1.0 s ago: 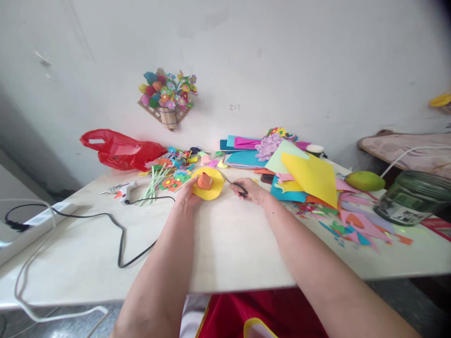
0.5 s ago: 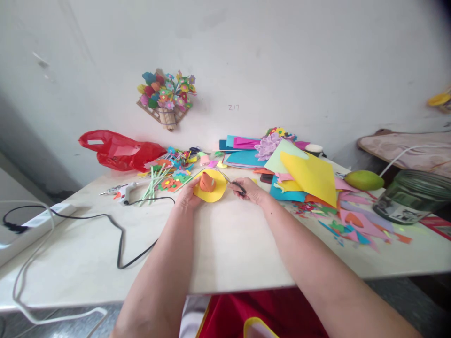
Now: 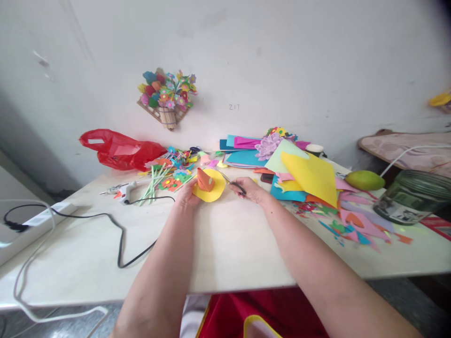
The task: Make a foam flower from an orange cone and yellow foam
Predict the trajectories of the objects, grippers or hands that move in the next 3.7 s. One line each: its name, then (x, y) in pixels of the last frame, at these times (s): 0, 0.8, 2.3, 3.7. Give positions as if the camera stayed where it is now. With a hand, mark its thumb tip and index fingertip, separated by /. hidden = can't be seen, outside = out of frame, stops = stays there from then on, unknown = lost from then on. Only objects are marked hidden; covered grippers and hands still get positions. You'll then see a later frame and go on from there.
yellow foam disc with orange cone: (209, 183) (208, 181) (219, 185) (207, 178)
dark-handled scissors: (235, 186) (241, 178) (239, 176) (230, 183)
right hand: (228, 187)/(233, 189) (235, 174)/(236, 180) (231, 180)/(234, 172) (225, 184)/(227, 187)

